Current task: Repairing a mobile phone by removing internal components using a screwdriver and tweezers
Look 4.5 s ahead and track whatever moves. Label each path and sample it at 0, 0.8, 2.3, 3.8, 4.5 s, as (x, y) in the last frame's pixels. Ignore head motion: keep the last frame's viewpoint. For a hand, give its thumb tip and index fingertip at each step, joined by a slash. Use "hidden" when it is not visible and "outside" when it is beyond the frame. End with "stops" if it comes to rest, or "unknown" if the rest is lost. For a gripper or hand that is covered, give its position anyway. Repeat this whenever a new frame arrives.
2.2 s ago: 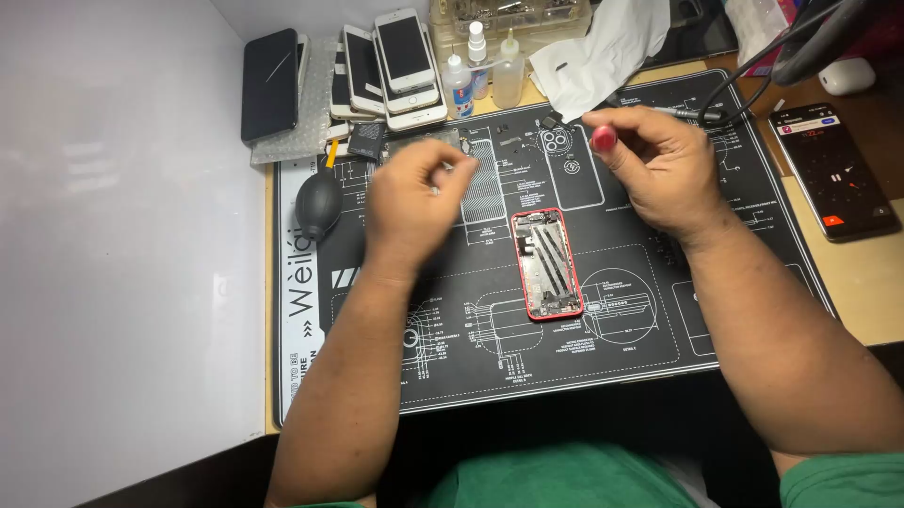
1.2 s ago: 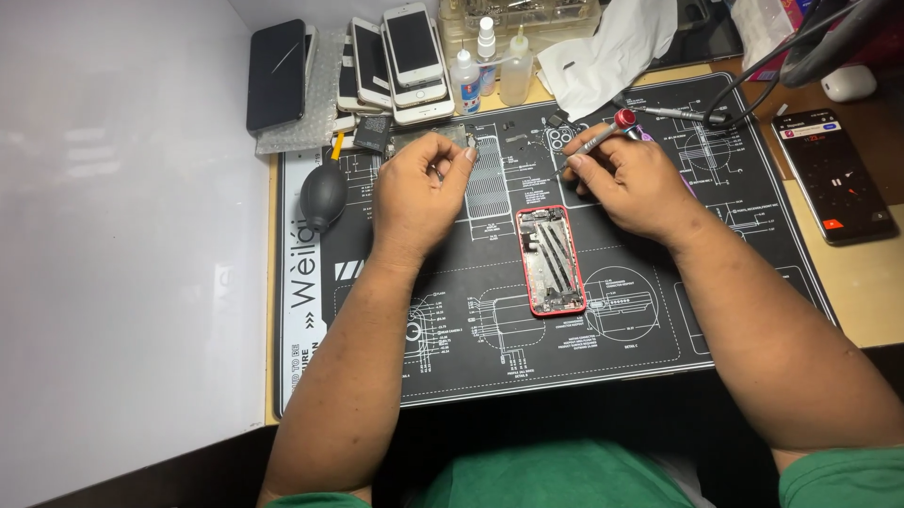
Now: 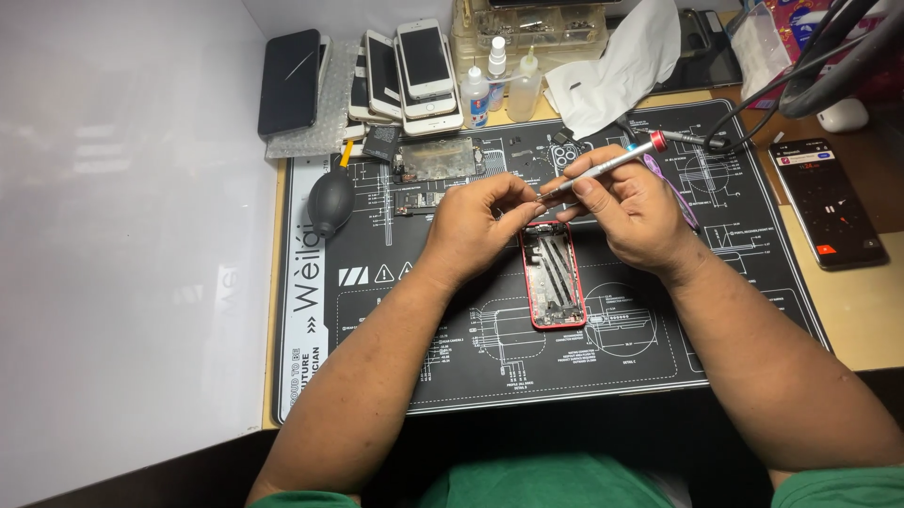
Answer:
red phone housing: (554, 275) (554, 275) (552, 288) (532, 295) (547, 295)
silver screwdriver with red cap: (605, 167) (603, 168) (637, 144) (621, 249) (584, 312)
left hand: (534, 209)/(535, 201) (532, 210)/(535, 204) (508, 246)/(518, 212) (526, 319)/(502, 284) (554, 331)/(508, 287)
right hand: (575, 181)/(566, 176) (575, 183)/(565, 179) (600, 155)/(593, 150) (617, 256)/(619, 241) (590, 311)/(583, 300)

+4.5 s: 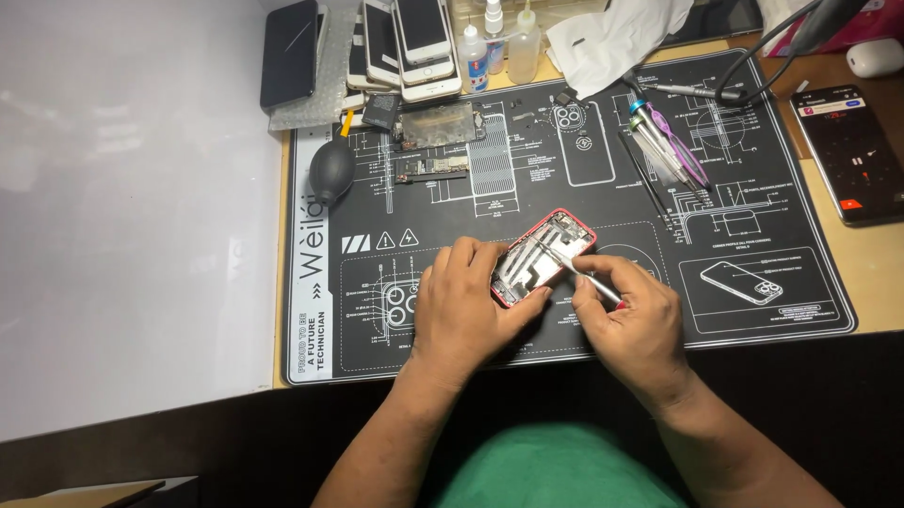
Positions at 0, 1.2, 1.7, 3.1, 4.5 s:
silver screwdriver with red cap: (579, 274) (579, 273) (580, 270) (577, 276) (639, 188)
left hand: (549, 294)/(504, 252) (549, 295)/(506, 251) (549, 295)/(508, 251) (544, 297)/(506, 251) (527, 286)/(492, 235)
right hand: (586, 273)/(578, 262) (579, 277)/(572, 268) (572, 270)/(581, 271) (565, 276)/(573, 273) (629, 191)/(631, 186)

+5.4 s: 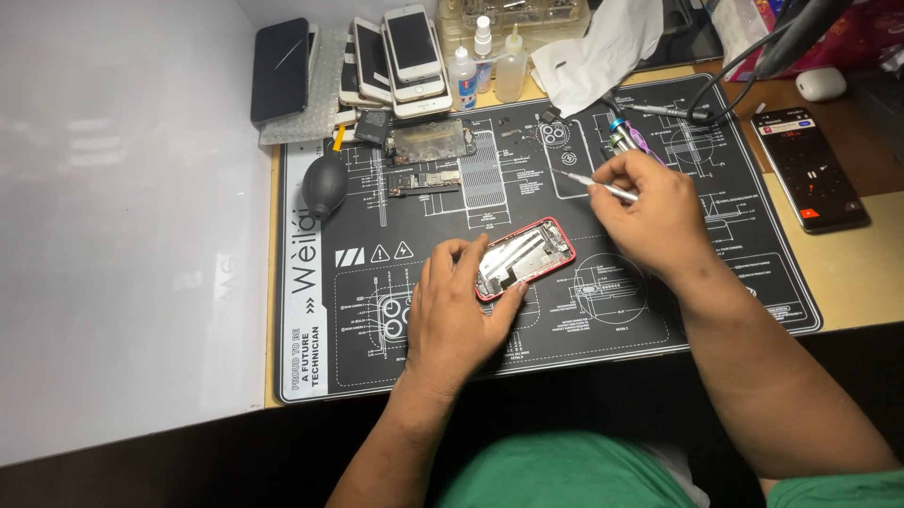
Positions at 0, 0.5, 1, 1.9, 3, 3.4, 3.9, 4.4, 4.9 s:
silver screwdriver with red cap: (609, 189) (558, 274) (551, 277) (556, 278) (557, 279) (556, 283) (556, 283) (556, 282) (564, 279)
left hand: (522, 290)/(484, 240) (495, 275)/(484, 258) (488, 275)/(489, 269) (490, 275)/(493, 270) (493, 276)/(492, 272) (496, 282)/(496, 275) (497, 282)/(493, 277) (496, 282)/(494, 275) (499, 280)/(487, 254)
right hand: (598, 189)/(596, 182) (552, 282)/(548, 272) (548, 286)/(546, 278) (556, 289)/(550, 280) (559, 290)/(554, 282) (555, 294)/(550, 285) (557, 293)/(552, 283) stops

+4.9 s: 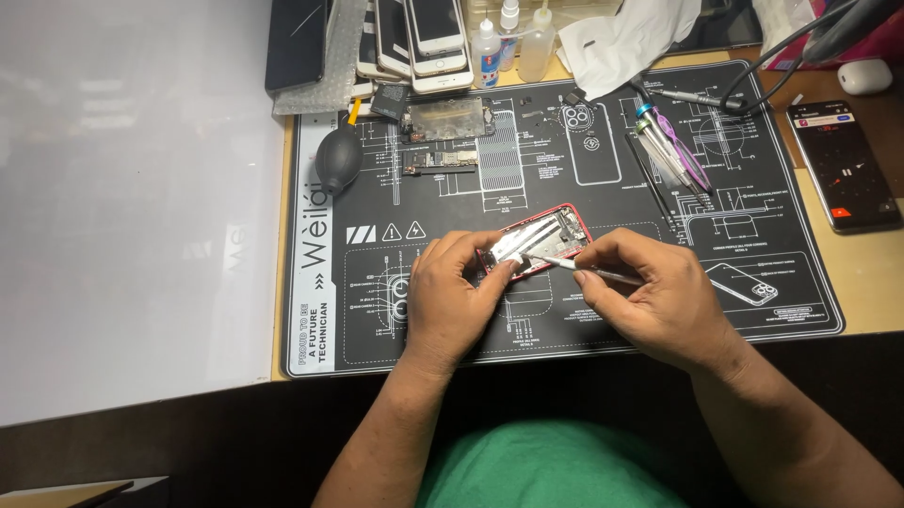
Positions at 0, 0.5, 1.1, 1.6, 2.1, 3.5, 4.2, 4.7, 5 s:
red phone housing: (533, 244) (544, 259) stops
silver screwdriver with red cap: (581, 267) (597, 260) (596, 257) (594, 259) (595, 254) (588, 255) (588, 249) (597, 245) (599, 242)
left hand: (513, 265)/(501, 237) (547, 294)/(527, 233) (550, 289)/(524, 248) (550, 291)/(524, 249) (551, 292)/(517, 241) stops
right hand: (578, 278)/(573, 267) (592, 261)/(599, 259) (593, 258)/(600, 258) (588, 259)/(594, 260) (589, 248)/(591, 251) (578, 251)/(590, 251) (577, 247)/(592, 249) (588, 242)/(602, 246) (588, 234)/(602, 240)

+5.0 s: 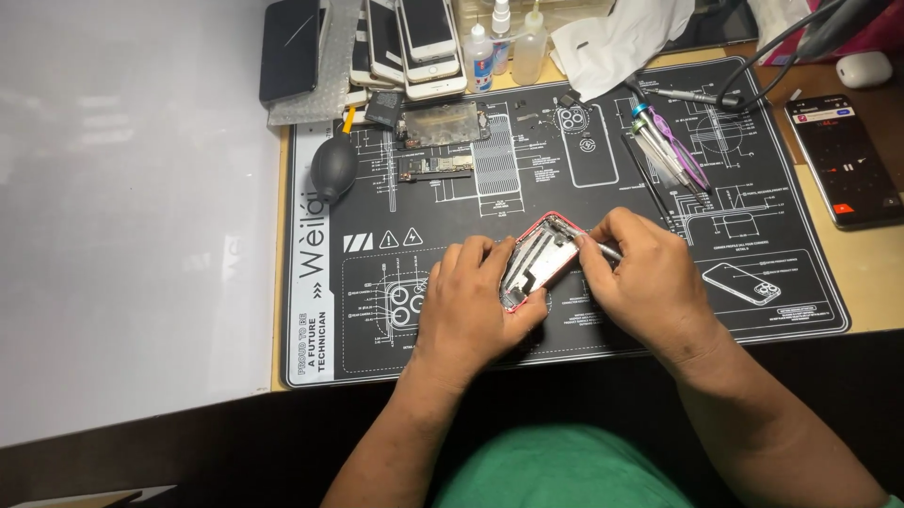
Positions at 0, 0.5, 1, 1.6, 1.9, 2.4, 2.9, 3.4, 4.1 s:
red phone housing: (540, 261) (541, 264) (546, 257) (530, 245) stops
silver screwdriver with red cap: (596, 244) (624, 252) (622, 84) (638, 111) (674, 90) (601, 137) (600, 145) (607, 145) (601, 149)
left hand: (544, 298)/(509, 244) (544, 301)/(510, 245) (549, 299)/(525, 223) (512, 131)/(509, 120) (512, 176)/(509, 171) (503, 169)/(511, 163) (518, 163)/(520, 152) (563, 172)/(567, 138) (543, 155)/(559, 135)
right hand: (584, 237)/(599, 242) (604, 248)/(611, 250) (633, 88)/(620, 73) (634, 106)/(636, 85) (635, 85)/(629, 109) (604, 142)/(598, 137) (593, 155)/(592, 146) (576, 150)/(569, 162) (568, 160)/(567, 170)

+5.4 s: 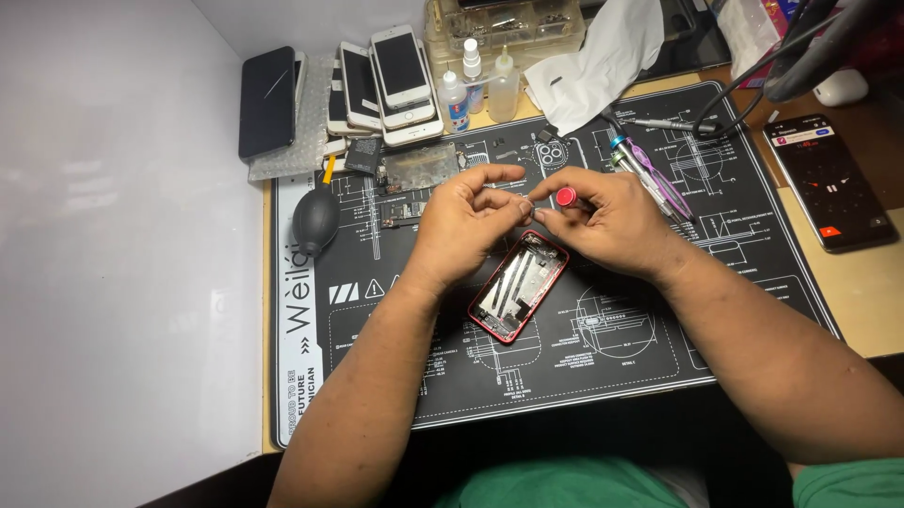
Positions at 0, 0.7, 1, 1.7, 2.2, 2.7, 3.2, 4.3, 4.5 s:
silver screwdriver with red cap: (581, 205) (579, 206) (577, 206) (562, 222) (560, 222) (553, 213) (662, 147) (617, 208) (617, 208)
black tweezers: hidden hidden hidden hidden hidden hidden (627, 210) (620, 188) (619, 184)
left hand: (523, 212)/(520, 173) (521, 211)/(521, 176) (522, 221)/(524, 182) (522, 227)/(522, 197) (517, 224)/(522, 200) (510, 223)/(517, 200) (493, 208)/(507, 198) (491, 208)/(499, 177) (495, 211)/(503, 180)
right hand: (544, 214)/(537, 198) (543, 215)/(538, 204) (544, 211)/(538, 205) (541, 219)/(534, 217) (539, 222)/(537, 215) (539, 232)/(539, 212) (650, 157)/(675, 113) (652, 208)/(666, 216) (643, 209)/(656, 218)

